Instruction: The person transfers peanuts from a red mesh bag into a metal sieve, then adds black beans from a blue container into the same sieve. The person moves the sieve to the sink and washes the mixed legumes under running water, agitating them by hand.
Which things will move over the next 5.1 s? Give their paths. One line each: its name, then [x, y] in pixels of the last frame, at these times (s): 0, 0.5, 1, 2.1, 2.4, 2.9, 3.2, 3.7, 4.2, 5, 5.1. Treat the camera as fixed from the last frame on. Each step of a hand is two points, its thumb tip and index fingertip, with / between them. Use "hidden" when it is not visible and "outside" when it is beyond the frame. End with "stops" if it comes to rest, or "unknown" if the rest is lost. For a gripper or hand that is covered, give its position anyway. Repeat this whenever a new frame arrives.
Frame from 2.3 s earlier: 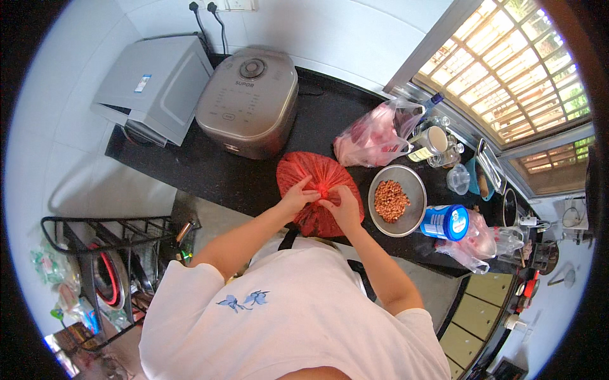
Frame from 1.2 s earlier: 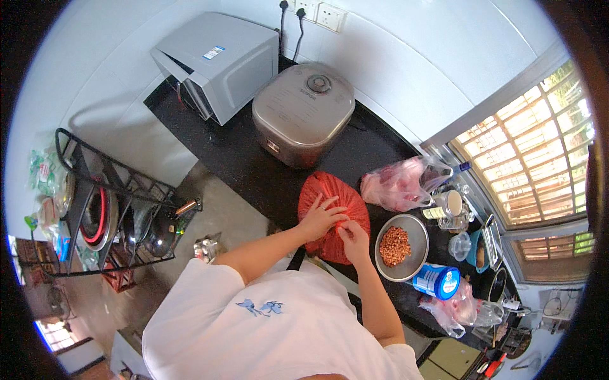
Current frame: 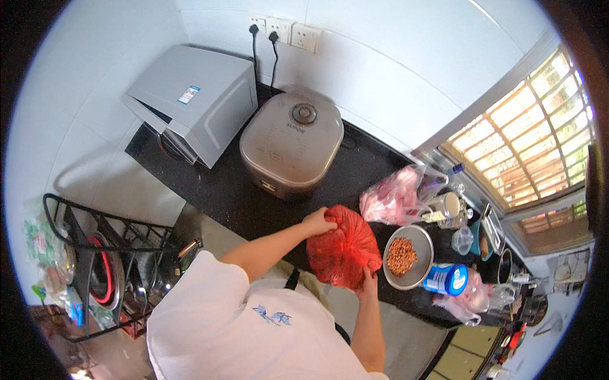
red plastic bag of peanuts: [344, 247] [336, 252] [214, 93] [188, 73] stops
blue canister with hinged lid: [444, 279] [444, 279] [444, 279] [444, 279] [444, 279] [447, 280] [446, 280] [437, 294] [439, 291] [436, 297] [436, 296]
left hand: [337, 227]/[327, 212] [319, 225]/[316, 202] [189, 65]/[197, 53] [322, 239]/[327, 213] [380, 301]/[401, 274] [434, 297]/[448, 264] [435, 299]/[446, 267] [432, 309]/[440, 275] [432, 307]/[443, 274] [426, 309]/[438, 277] [427, 309]/[436, 277]
right hand: [366, 266]/[370, 265] [371, 273]/[379, 261] [255, 90]/[261, 87] [351, 282]/[350, 285] [403, 313]/[414, 311] [441, 283]/[463, 277] [439, 284]/[462, 270] [454, 294]/[456, 285] [442, 307]/[449, 297] [438, 282]/[443, 279] [439, 282]/[443, 280]

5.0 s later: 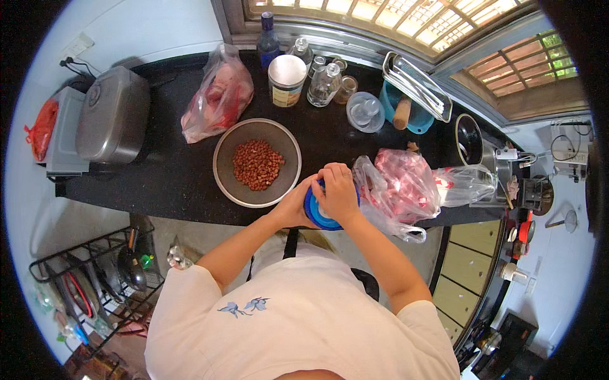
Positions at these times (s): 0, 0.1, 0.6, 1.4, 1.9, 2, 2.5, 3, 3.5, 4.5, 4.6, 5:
blue canister with hinged lid: [328, 204] [327, 204] [332, 205] [332, 196] [304, 218] [296, 229] [310, 220] [315, 268] [321, 273] [352, 305] [352, 305] [357, 289]
left hand: [321, 225]/[320, 175] [321, 225]/[318, 175] [322, 226]/[318, 178] [330, 218]/[311, 175] [314, 245]/[277, 201] [311, 252]/[269, 207] [312, 259]/[277, 200] [263, 287]/[301, 224] [279, 292]/[322, 235] [325, 312]/[370, 286] [324, 314]/[371, 288] [325, 302]/[372, 261]
right hand: [315, 182]/[322, 177] [315, 181]/[322, 177] [311, 177]/[323, 177] [384, 230]/[383, 240] [388, 260]/[393, 268] [391, 276]/[391, 279] [335, 260]/[333, 241] [312, 277]/[332, 252] [298, 297]/[327, 271] [346, 325]/[385, 303] [346, 325]/[386, 303] [342, 312]/[383, 290]

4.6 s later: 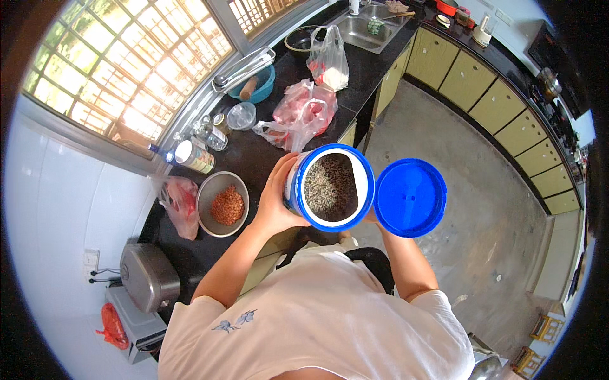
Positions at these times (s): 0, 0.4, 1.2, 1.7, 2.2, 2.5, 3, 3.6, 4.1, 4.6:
blue canister with hinged lid: [329, 188] [313, 175] [276, 190] [269, 194] [242, 201] [233, 203] [255, 203] [252, 221] [235, 219] [242, 223]
left hand: [318, 217]/[296, 159] [300, 207]/[279, 150] [267, 208]/[236, 160] [256, 212]/[229, 168] [238, 224]/[209, 180] [230, 229]/[202, 187] [249, 235]/[221, 191] [258, 243]/[232, 224] [252, 240]/[231, 225] [251, 233]/[243, 227]
right hand: [352, 205]/[364, 159] [331, 201]/[344, 155] unknown

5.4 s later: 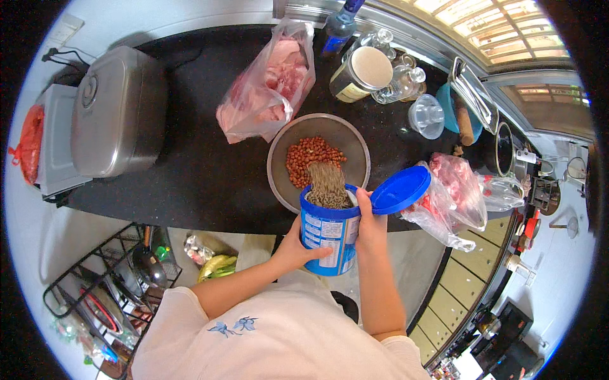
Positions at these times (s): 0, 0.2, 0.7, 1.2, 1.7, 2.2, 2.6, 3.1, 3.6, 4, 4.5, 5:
blue canister with hinged lid: [330, 229] [329, 228] [333, 231] [331, 234] [330, 238] [330, 235] [340, 243] [342, 251] [330, 244] [330, 243] [340, 264] [358, 280]
left hand: [332, 251]/[312, 211] [330, 252]/[309, 211] [332, 256]/[312, 213] [330, 258]/[311, 214] [328, 260]/[310, 218] [327, 262]/[307, 212] [333, 276]/[315, 217] [340, 274]/[320, 224] [331, 263]/[309, 216] [333, 262]/[310, 212] [327, 274]/[309, 211] [330, 278]/[324, 217]
right hand: [361, 191]/[361, 189] [362, 191]/[360, 191] [365, 199]/[364, 194] [363, 202]/[363, 195] [360, 205]/[358, 200] [362, 213]/[364, 202] [368, 249]/[381, 226] [369, 234]/[376, 222] [359, 215]/[360, 205] [364, 212]/[364, 202] [379, 262]/[389, 230] [380, 281]/[404, 242]

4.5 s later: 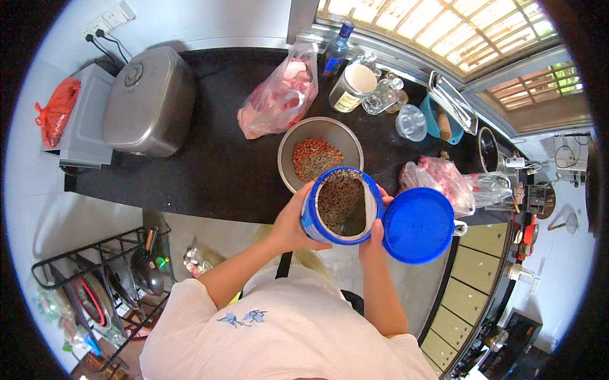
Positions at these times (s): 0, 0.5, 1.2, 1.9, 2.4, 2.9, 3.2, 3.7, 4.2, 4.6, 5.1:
blue canister with hinged lid: [342, 206] [357, 215] [268, 204] [270, 201] [252, 188] [236, 176] [237, 160] [190, 100] stops
round metal sieve with peanuts: [320, 157] [320, 157] [320, 157] [320, 157] [320, 157] [320, 157] [320, 157] [319, 163] [425, 241] [425, 265] [468, 247]
left hand: [329, 244]/[314, 183] [333, 247]/[327, 182] [271, 227]/[243, 180] [267, 224]/[256, 179] [262, 210]/[237, 170] [260, 193]/[220, 168] [259, 180]/[219, 163] [283, 189]/[269, 176] [390, 260]/[396, 242] [397, 268]/[405, 264] [453, 251]/[456, 247]
right hand: [376, 218]/[382, 196] [378, 235]/[396, 206] [318, 208]/[309, 166] [334, 190]/[331, 170] [278, 178]/[283, 153] [260, 136]/[253, 133] [268, 154]/[273, 135] [335, 195]/[346, 184] [432, 285]/[448, 278] [408, 271]/[435, 269] [463, 247]/[466, 240]

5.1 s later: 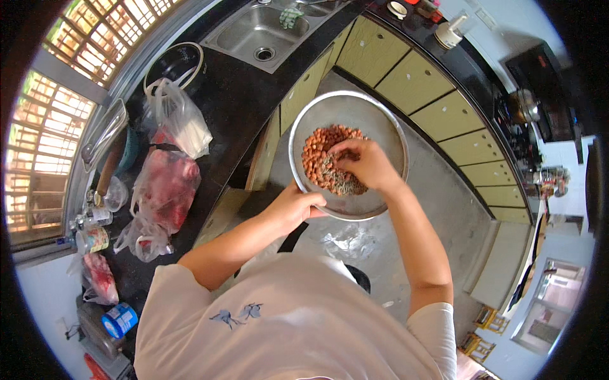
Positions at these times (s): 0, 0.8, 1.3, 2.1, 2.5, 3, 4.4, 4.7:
round metal sieve with peanuts: [348, 156] [341, 14] [290, 16] [265, 22] [264, 21] [263, 24] [260, 32] [261, 30]
left hand: [323, 200]/[327, 184] [349, 37]/[339, 38] [301, 30]/[295, 33] [287, 30]/[283, 33] [286, 27]/[280, 31] [284, 30]/[280, 34] [284, 38]/[280, 43] [286, 36]/[279, 42]
right hand: [338, 167]/[334, 153] outside/[335, 8] [282, 4]/[295, 3] outside [275, 1]/outside outside [254, 18]/[250, 21] [254, 38]/[246, 35]

